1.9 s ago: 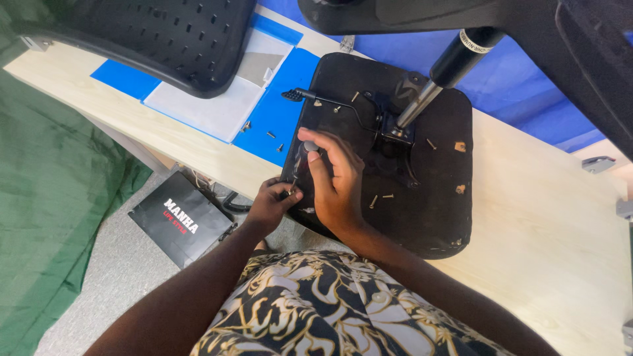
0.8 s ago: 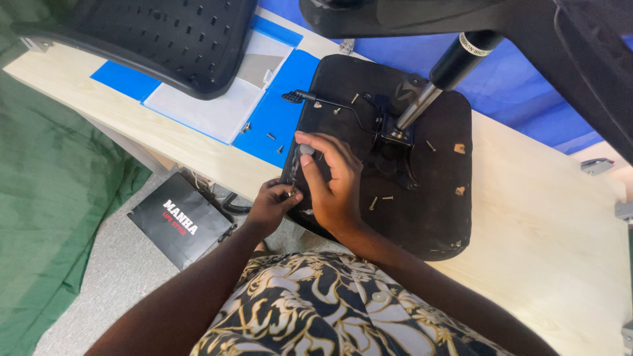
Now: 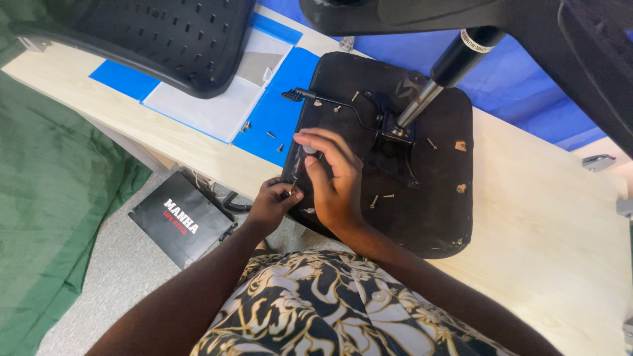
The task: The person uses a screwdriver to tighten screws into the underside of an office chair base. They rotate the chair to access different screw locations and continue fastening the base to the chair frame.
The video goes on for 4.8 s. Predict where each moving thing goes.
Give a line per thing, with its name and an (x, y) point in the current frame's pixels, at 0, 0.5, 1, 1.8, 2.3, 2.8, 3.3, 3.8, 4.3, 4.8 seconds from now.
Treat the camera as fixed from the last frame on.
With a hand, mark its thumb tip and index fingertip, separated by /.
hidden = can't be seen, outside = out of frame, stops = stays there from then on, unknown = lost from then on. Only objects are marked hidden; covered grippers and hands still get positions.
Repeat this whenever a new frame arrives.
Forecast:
black screwdriver with grey cap: (302, 163) (305, 162) (305, 160) (304, 161) (305, 158) (308, 156) (309, 150) (315, 149) (330, 143) (345, 142)
small metal screw: (291, 193) (291, 193) (291, 193) (291, 192) (291, 192) (292, 195) (291, 197) (292, 198) (306, 192) hidden
left hand: (299, 198)/(298, 194) (300, 197)/(299, 195) (301, 197)/(299, 193) (300, 197)/(298, 192) (301, 198)/(301, 192) (301, 200)/(299, 196) (301, 202)/(299, 197) (304, 202)/(303, 198) (313, 204)/(308, 189) (339, 203)/(341, 180)
right hand: (310, 159)/(299, 137) (311, 154)/(302, 137) (315, 156)/(305, 139) (301, 156)/(299, 143) (297, 155)/(297, 140) (302, 159)/(301, 143) (303, 149)/(300, 129) (307, 152)/(309, 134) (324, 146)/(326, 125) (333, 140)/(339, 120)

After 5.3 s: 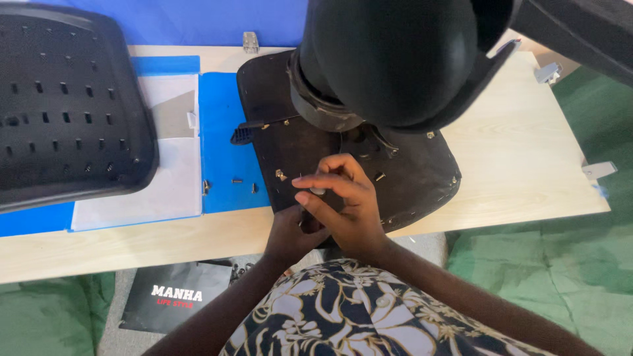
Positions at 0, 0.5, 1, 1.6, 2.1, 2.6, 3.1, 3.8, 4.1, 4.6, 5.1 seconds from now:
black screwdriver with grey cap: (313, 199) (310, 199) (320, 198) (322, 194) (319, 202) (312, 211) (314, 206) (309, 201) (306, 204) (320, 197) (367, 171)
small metal screw: hidden hidden hidden hidden hidden hidden hidden (299, 229) (302, 230) (302, 229) (303, 210)
left hand: (330, 230)/(317, 223) (329, 228)/(316, 223) (331, 228)/(313, 232) (332, 230)/(312, 234) (335, 229)/(325, 226) (331, 224)/(323, 220) (332, 228)/(324, 224) (303, 235)/(295, 228) (304, 238)/(300, 231) (303, 237)/(300, 232) (309, 219)/(299, 211)
right hand: (301, 199)/(298, 182) (314, 201)/(300, 185) (329, 190)/(313, 176) (328, 191)/(317, 168) (313, 204)/(306, 186) (299, 226)/(294, 204) (314, 214)/(299, 192) (301, 213)/(301, 183) (306, 213)/(291, 185) (327, 193)/(318, 165) (377, 168)/(384, 145)

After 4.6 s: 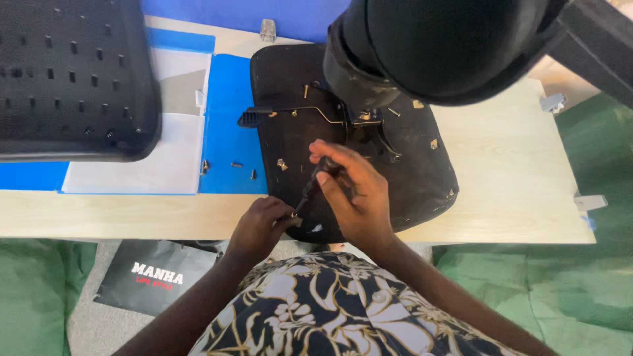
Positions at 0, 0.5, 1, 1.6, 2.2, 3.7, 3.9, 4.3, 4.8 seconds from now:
black screwdriver with grey cap: (316, 179) (365, 160) (334, 177) (321, 162) (336, 105) (308, 154) stops
small metal screw: (294, 215) (297, 196) (310, 196) (315, 200) stops
black wheeled chair base: (500, 38) (500, 38) (500, 38) (500, 38) (538, 57) (554, 106) stops
left hand: (293, 222)/(291, 217) (301, 205)/(293, 197) (306, 201)/(300, 199) (310, 206)/(278, 166) (310, 207)/(280, 170) (309, 209)/(283, 174) stops
right hand: (323, 176)/(318, 147) (376, 158)/(385, 137) (335, 173)/(338, 152) (315, 167)/(325, 131) (318, 118)/(325, 94) (302, 160)/(305, 122) (302, 160)/(304, 123) (299, 162)/(300, 124) (298, 163)/(300, 129)

